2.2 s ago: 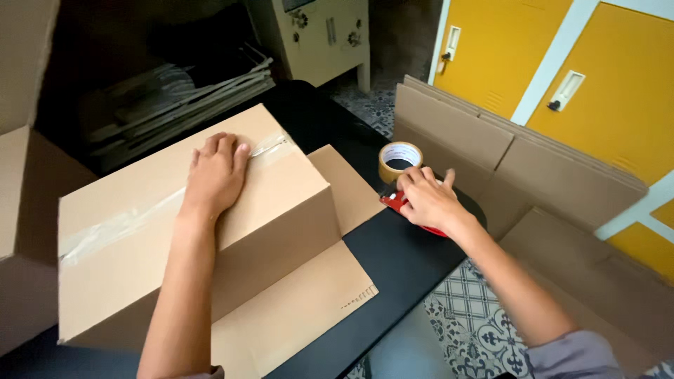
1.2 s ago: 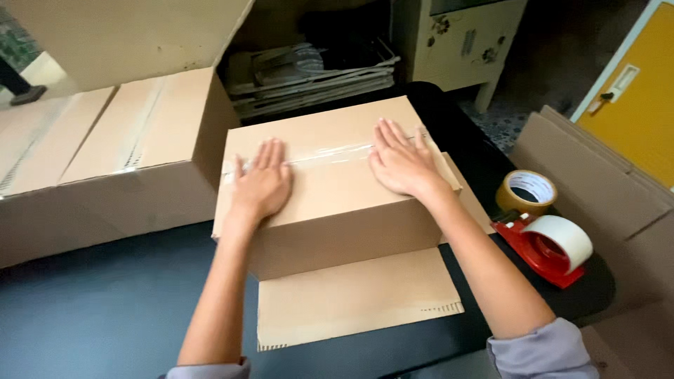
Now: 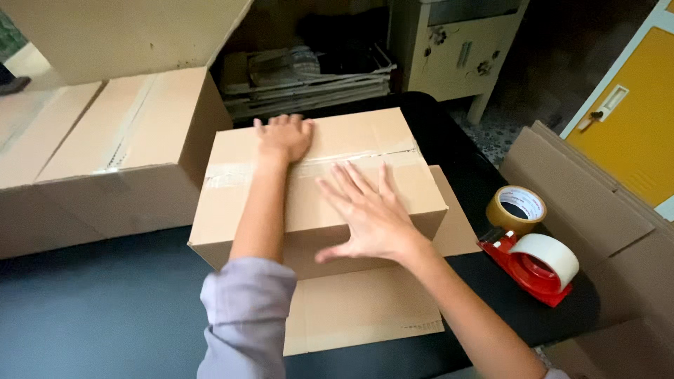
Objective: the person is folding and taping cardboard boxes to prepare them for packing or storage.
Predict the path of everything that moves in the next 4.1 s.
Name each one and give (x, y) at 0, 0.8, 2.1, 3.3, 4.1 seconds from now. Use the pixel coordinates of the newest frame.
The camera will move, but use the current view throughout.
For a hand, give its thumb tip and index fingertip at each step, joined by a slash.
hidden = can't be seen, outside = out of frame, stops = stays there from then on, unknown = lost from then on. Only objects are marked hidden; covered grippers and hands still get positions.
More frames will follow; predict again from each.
brown cardboard box: (321, 205) (309, 182) (328, 204) (348, 216) (340, 197)
left hand: (310, 119)/(299, 118) (286, 91)/(268, 98) (356, 186)/(320, 141) (349, 251)/(319, 208) (254, 228)/(237, 188)
right hand: (314, 264)/(318, 180) (347, 224)/(310, 198) (288, 103)/(296, 97) (348, 225)/(353, 200) (375, 142)/(384, 135)

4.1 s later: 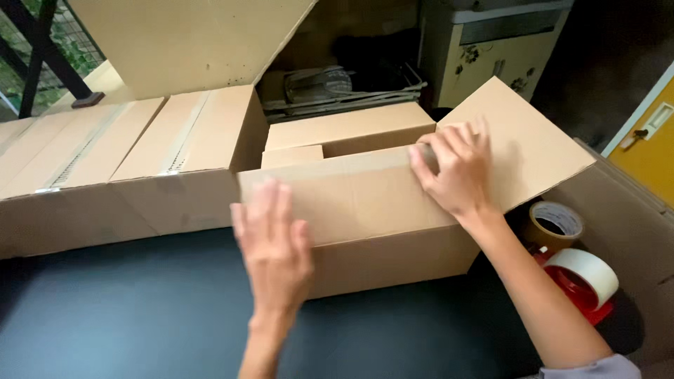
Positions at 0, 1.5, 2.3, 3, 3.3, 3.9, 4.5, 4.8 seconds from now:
left hand: (299, 222)/(286, 186) (206, 211)/(122, 186) (307, 234)/(279, 196) (284, 235)/(274, 222) (237, 241)/(258, 227) (265, 234)/(254, 228) (346, 162)/(332, 145) (309, 115)/(277, 115)
right hand: (408, 150)/(417, 144) (414, 214)/(418, 232) (417, 218)/(418, 233) (469, 242)/(487, 183) (487, 225)/(469, 204) (476, 205)/(504, 175) (368, 211)/(366, 178) (367, 211)/(366, 179)

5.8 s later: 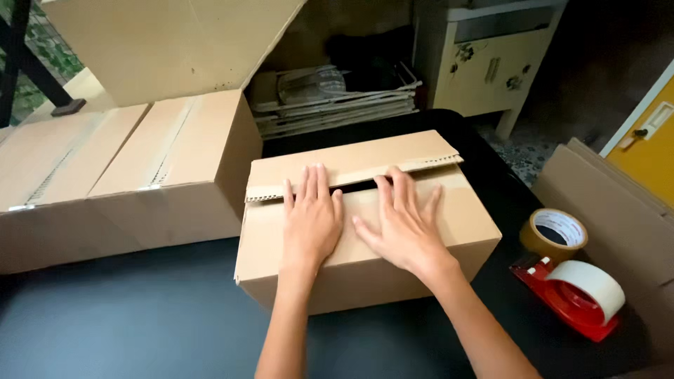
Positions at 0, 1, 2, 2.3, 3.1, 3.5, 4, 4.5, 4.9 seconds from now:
brown cardboard box: (360, 216) (359, 225) (359, 237) (362, 239) (363, 248) (367, 247) (367, 247) (367, 247) (366, 240)
red tape dispenser with clear tape: (575, 297) (575, 297) (574, 293) (573, 298) (391, 190) (374, 178) (264, 187) (259, 200) (254, 202)
left hand: (338, 194)/(323, 169) (359, 217)/(347, 189) (368, 228)/(355, 194) (369, 233)/(357, 199) (318, 197)/(317, 203) (330, 186)/(324, 192) (225, 205)/(230, 219) (231, 218)/(235, 228) (248, 225)/(256, 236)
right hand: (357, 222)/(376, 179) (372, 212)/(370, 188) (560, 288)/(629, 253) (561, 289)/(601, 271) (391, 200)/(406, 134) (402, 173)/(375, 132) (278, 177)/(258, 131) (277, 192)/(260, 154) (274, 198)/(258, 157)

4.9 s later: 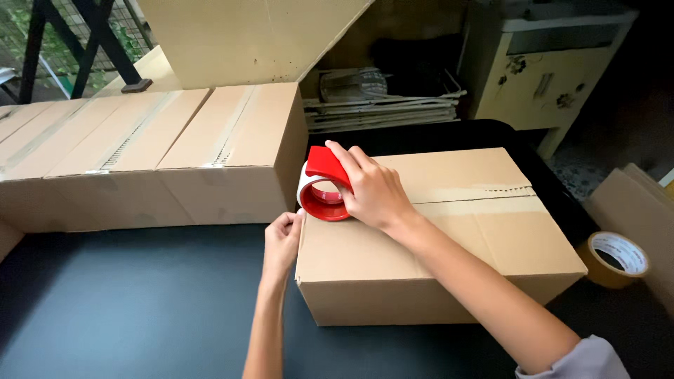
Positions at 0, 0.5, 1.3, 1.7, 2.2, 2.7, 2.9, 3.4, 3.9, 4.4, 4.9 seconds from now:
brown cardboard box: (430, 237) (444, 240) (455, 242) (450, 235) (454, 237) (459, 238) (456, 235) (433, 230) (422, 233) (404, 244) (401, 249)
red tape dispenser with clear tape: (324, 187) (326, 187) (327, 186) (340, 184) (564, 173) (549, 208) (553, 207) (553, 203) (582, 212) (567, 216) (549, 235)
left hand: (302, 211)/(308, 223) (291, 196)/(327, 187) (334, 235)/(300, 189) (341, 224)/(297, 169) (329, 218)/(300, 167) (339, 224)/(305, 172) (346, 211)/(321, 163) (447, 201)/(413, 176) (582, 191)/(552, 163) (546, 164)/(521, 178) (539, 163)/(516, 178)
right hand: (339, 187)/(330, 145) (338, 186)/(331, 146) (341, 191)/(332, 145) (358, 191)/(339, 137) (581, 175)/(575, 137) (546, 220)/(547, 221) (548, 218)/(548, 220) (529, 225)/(525, 230) (522, 212)/(515, 223) (556, 210)/(551, 219) (543, 225)/(545, 233)

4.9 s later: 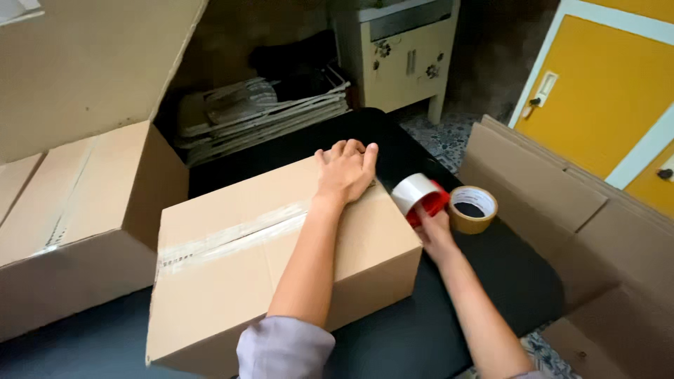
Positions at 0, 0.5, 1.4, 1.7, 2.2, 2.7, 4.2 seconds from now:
red tape dispenser with clear tape: (420, 199) (406, 201) (402, 201) (399, 201) (404, 197) (408, 199) (410, 204)
left hand: (374, 144)/(371, 160) (379, 147)/(375, 168) (374, 152)/(371, 167) (379, 159)/(372, 171) (385, 172)/(381, 178) (397, 177)/(392, 184) (388, 182)/(388, 179)
right hand: (412, 192)/(420, 197) (418, 206)/(393, 163) (393, 211)/(397, 196) (412, 218)/(396, 164) (415, 212)/(391, 195) (411, 210)/(394, 197) (417, 214)/(409, 200)

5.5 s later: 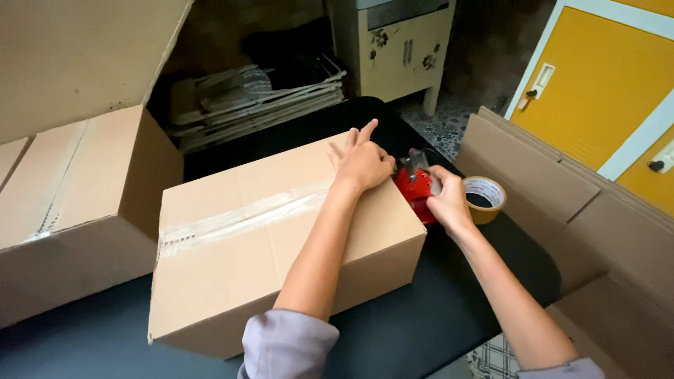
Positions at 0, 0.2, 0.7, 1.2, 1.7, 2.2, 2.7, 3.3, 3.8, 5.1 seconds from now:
brown cardboard box: (284, 245) (283, 247) (276, 245) (278, 243) (286, 242) (291, 238) (297, 232) (292, 234) (261, 282) outside
red tape dispenser with clear tape: (418, 189) (432, 208) (474, 242) (474, 242) (487, 253) (487, 253) (487, 253) (487, 253) (487, 253) hidden
left hand: (389, 163)/(394, 161) (388, 167)/(392, 160) (391, 167)/(389, 152) (363, 137)/(345, 121) (329, 193)/(310, 170) (373, 174)/(374, 147) (340, 188)/(326, 158) (207, 213)/(197, 191) (154, 260)/(147, 231) outside
right hand: (428, 195)/(415, 174) (453, 207)/(441, 173) (487, 247)/(477, 229) (463, 242)/(449, 204) (369, 199)/(380, 162) (359, 143)/(356, 138) (346, 161)/(350, 164) (346, 182)/(369, 155) (318, 221)/(338, 188) outside

